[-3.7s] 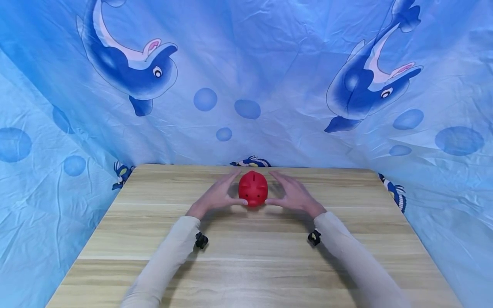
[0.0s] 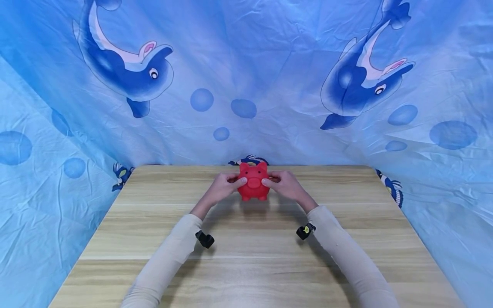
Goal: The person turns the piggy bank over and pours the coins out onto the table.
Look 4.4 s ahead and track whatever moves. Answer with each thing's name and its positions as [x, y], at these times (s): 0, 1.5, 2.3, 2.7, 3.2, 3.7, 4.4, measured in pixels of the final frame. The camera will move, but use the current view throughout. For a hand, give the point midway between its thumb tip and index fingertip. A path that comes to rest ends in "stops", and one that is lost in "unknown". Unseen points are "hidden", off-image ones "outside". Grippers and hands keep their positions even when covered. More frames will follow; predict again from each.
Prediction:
right hand: [259, 178] [257, 183] [259, 179] [257, 186] [256, 188] [258, 187] [260, 184]

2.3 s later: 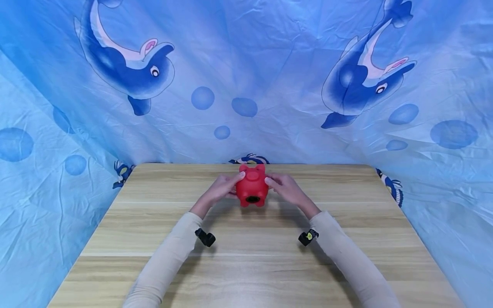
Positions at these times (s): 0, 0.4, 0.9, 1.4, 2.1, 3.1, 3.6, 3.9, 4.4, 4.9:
round black stopper: [253, 199] [252, 198] [252, 199] [253, 199] [254, 196] [256, 195] [257, 194] [256, 192] stops
right hand: [259, 178] [257, 184] [257, 187] [258, 185] [260, 182] [259, 182] [261, 181] [261, 180] [266, 176] [256, 191]

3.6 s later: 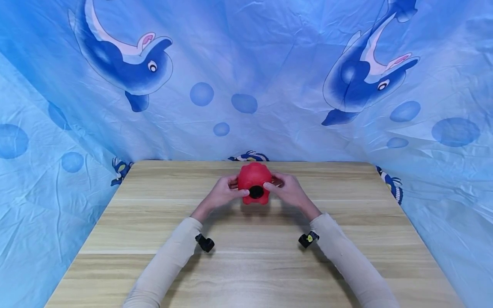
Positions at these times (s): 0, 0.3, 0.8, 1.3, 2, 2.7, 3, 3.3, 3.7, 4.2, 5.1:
right hand: [261, 179] [261, 178] [266, 174] [256, 189] stops

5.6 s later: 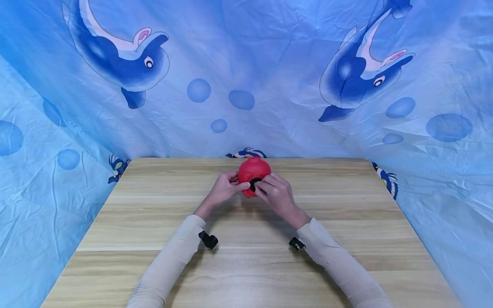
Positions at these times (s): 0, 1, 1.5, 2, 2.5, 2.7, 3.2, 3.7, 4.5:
round black stopper: [256, 184] [257, 186] [256, 184] [263, 182] [273, 175] [279, 173] [295, 168] [311, 167] [325, 175]
right hand: [251, 187] [251, 189] [253, 188] [258, 184] [271, 177] [278, 175] [294, 170] [309, 169] [324, 175]

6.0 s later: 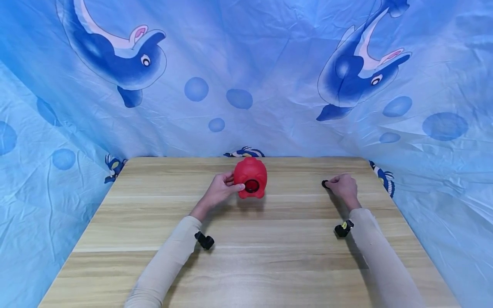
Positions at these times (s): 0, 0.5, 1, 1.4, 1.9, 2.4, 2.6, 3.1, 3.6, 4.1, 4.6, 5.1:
right hand: [325, 184] [322, 183] [305, 178] [287, 176] [273, 175] [262, 176] stops

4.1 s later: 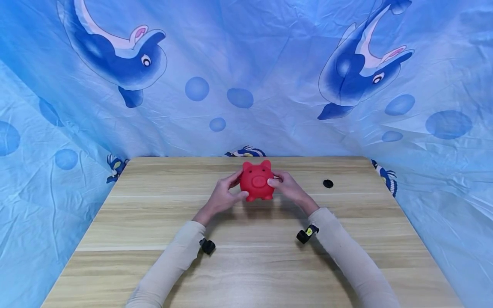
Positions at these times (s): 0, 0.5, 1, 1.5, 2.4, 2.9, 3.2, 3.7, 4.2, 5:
right hand: [260, 177] [263, 176] [261, 175] [261, 177] [260, 179] [259, 179] [260, 180] [259, 184] [258, 187] [262, 179]

